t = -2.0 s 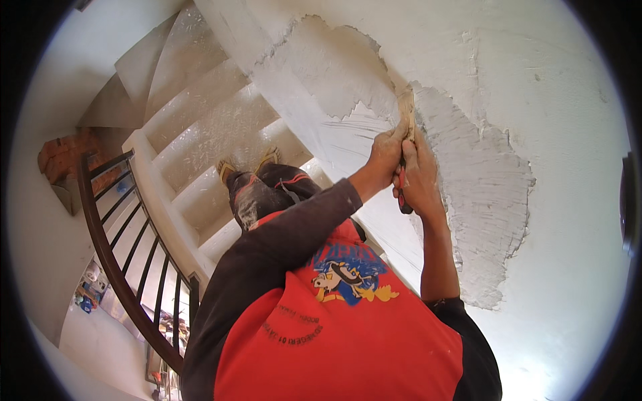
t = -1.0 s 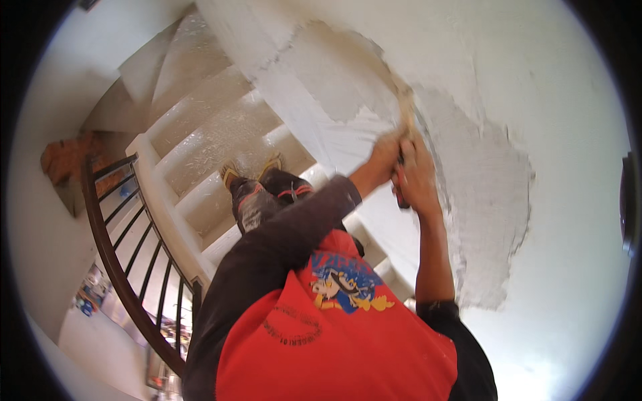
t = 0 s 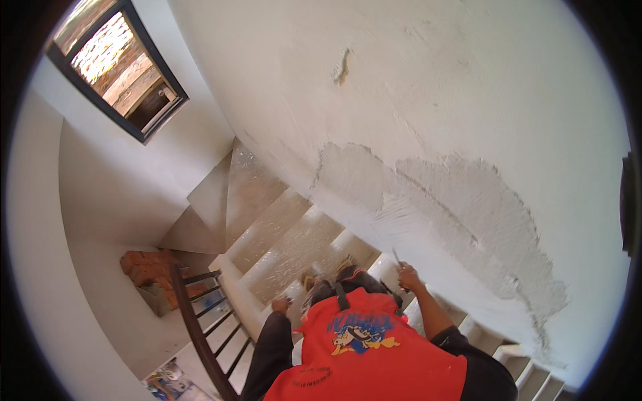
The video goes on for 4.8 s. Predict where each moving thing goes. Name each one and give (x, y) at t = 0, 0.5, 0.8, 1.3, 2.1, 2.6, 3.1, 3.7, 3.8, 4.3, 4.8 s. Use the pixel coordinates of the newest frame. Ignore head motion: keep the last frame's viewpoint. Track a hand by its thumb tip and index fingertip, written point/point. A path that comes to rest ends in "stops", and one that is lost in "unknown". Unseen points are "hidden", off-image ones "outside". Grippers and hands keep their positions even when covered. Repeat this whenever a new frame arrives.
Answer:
paint scraper with red and black handle: (401, 268) (377, 291) (372, 282) (369, 304) (374, 286) stops
left hand: (288, 297)/(291, 298) (277, 294)/(276, 290) (287, 281)/(286, 280) (263, 299)/(265, 301) (279, 293)/(279, 294) (283, 288)/(282, 289) (283, 292)/(284, 293) (286, 290)/(285, 289) (285, 290)/(285, 288) (281, 288)/(281, 288) (288, 293)/(285, 293)
right hand: (399, 282)/(398, 274) (373, 296)/(375, 293) (368, 285)/(372, 282) (364, 305)/(366, 305) (370, 286)/(373, 283) (373, 280)/(375, 280) (373, 284)/(375, 281) (370, 283)/(373, 282) (370, 282)/(373, 280) (372, 280)/(374, 277) (371, 283)/(374, 283)

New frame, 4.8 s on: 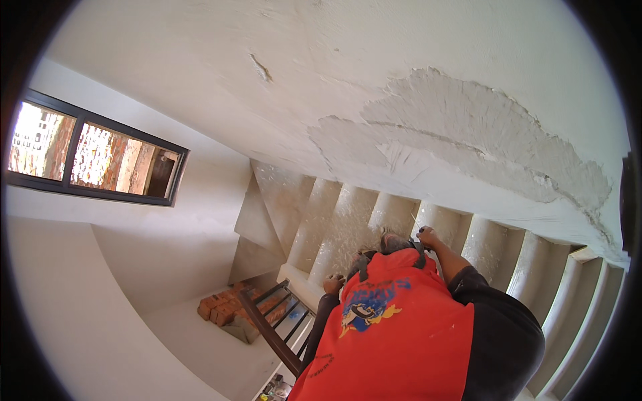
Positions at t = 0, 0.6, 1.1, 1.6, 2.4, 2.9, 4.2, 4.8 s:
paint scraper with red and black handle: (420, 233) (405, 196) (398, 166) (406, 154) (406, 149) (403, 151) (397, 152) (404, 145)
left hand: (342, 275)/(341, 275) (346, 237)/(352, 240) (376, 143)/(394, 146) (384, 132)/(402, 132) (378, 129)/(400, 123) (379, 127)/(399, 126) (368, 125)/(386, 121) (385, 124)/(401, 127)
right hand: (416, 235)/(419, 234) (404, 198)/(403, 196) (393, 168)/(390, 156) (398, 151)/(396, 141) (401, 148)/(393, 138) (397, 147)/(393, 140) (384, 144)/(377, 137) (397, 133)/(391, 139)

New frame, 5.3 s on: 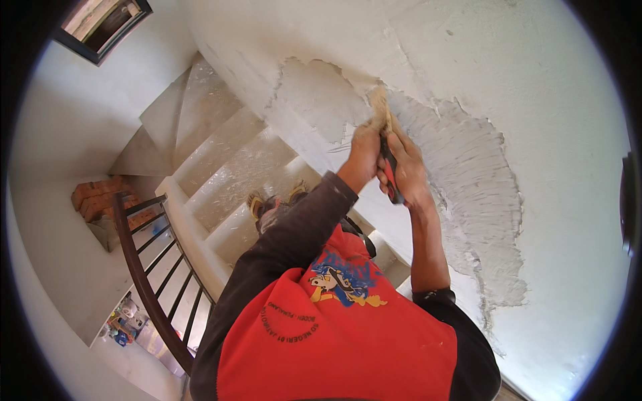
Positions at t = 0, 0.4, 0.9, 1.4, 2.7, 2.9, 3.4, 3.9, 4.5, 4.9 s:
paint scraper with red and black handle: (385, 145) (386, 137) (383, 138) (364, 115) (381, 140) (390, 145) (392, 149) (383, 139) (380, 133) (375, 124)
left hand: (376, 108)/(391, 124) (373, 102)/(387, 117) (356, 94)/(381, 107) (352, 78)/(370, 98) (368, 111)/(387, 123) (372, 114)/(393, 124) (384, 119)/(402, 131) (375, 105)/(391, 118) (368, 95)/(388, 108) (360, 84)/(379, 102)
right hand: (395, 133)/(383, 124) (392, 129)/(381, 115) (387, 119)/(376, 112) (368, 100)/(355, 95) (388, 133)/(377, 124) (394, 134)/(382, 128) (396, 139)/(387, 128) (387, 128)/(378, 121) (384, 119)/(375, 110) (369, 106)/(359, 101)

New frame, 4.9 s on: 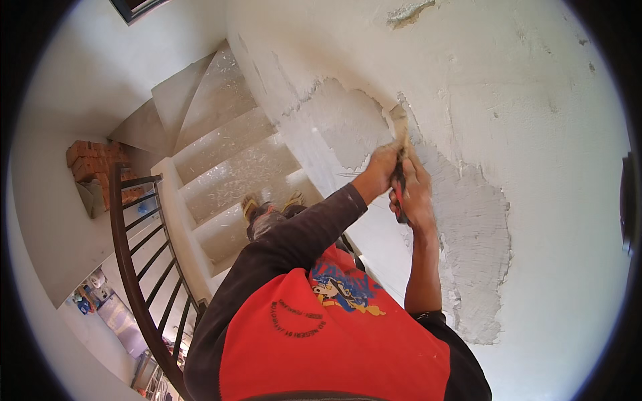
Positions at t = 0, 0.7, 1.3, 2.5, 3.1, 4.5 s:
paint scraper with red and black handle: (400, 165) (409, 191) (400, 180) (398, 180) (395, 179) (387, 162)
left hand: (395, 125)/(406, 144) (402, 163)/(415, 176) (387, 143)/(404, 157) (395, 145)/(404, 164) (386, 136)/(400, 154) (385, 127)/(395, 148)
right hand: (404, 150)/(392, 142) (417, 190)/(409, 177) (405, 170)/(395, 164) (406, 172)/(395, 160) (399, 161)/(391, 152) (393, 156)/(386, 145)

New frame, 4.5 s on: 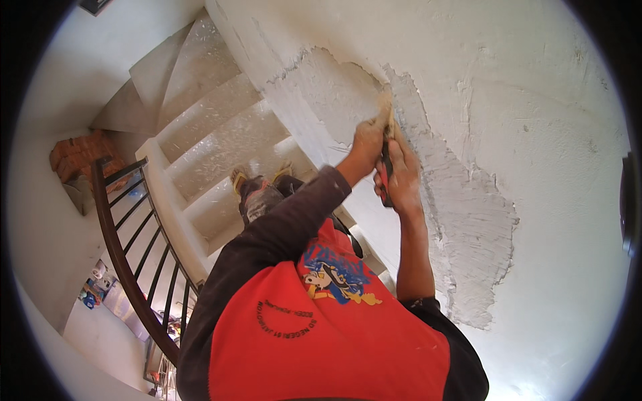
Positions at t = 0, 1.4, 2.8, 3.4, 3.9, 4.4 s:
paint scraper with red and black handle: (386, 147) (380, 135) (338, 68) (385, 139) (362, 116) (377, 129)
left hand: (385, 107)/(394, 128) (377, 92)/(390, 113) (334, 32)/(355, 54) (379, 92)/(393, 115) (367, 78)/(379, 102) (369, 86)/(386, 102)
right hand: (394, 144)/(385, 128) (389, 132)/(380, 119) (340, 54)/(332, 48) (389, 130)/(384, 116) (368, 111)/(359, 99) (381, 119)/(373, 106)

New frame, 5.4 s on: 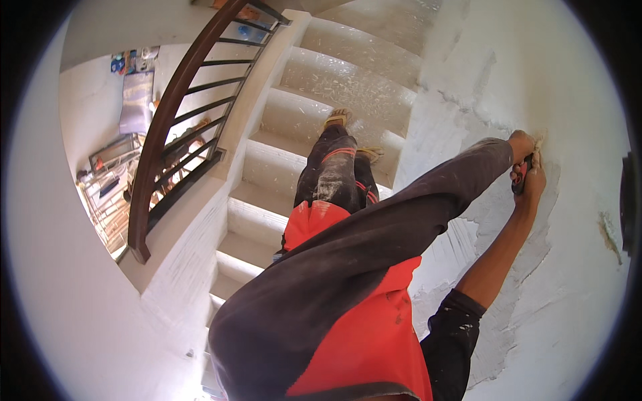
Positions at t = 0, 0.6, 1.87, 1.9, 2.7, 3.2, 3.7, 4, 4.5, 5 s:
paint scraper with red and black handle: (528, 164) (399, 216) (458, 154) (459, 156) (502, 259) (507, 268) (509, 259) (512, 249) (528, 251) (535, 217)
left hand: (540, 149)/(529, 154) (387, 162)/(384, 166) (324, 148)/(322, 136) (324, 148)/(322, 136) (512, 236)/(505, 238) (522, 249)/(512, 263) (525, 243)/(514, 260) (529, 230)/(518, 248) (537, 231)/(530, 248) (541, 195)/(535, 213)
right hand: (537, 152)/(529, 144) (404, 217)/(402, 208) (457, 151)/(456, 147) (458, 153)/(457, 148) (505, 261)/(500, 250) (507, 278)/(509, 266) (511, 274)/(512, 261) (512, 259)/(517, 250) (511, 274)/(526, 264) (526, 243)/(536, 232)

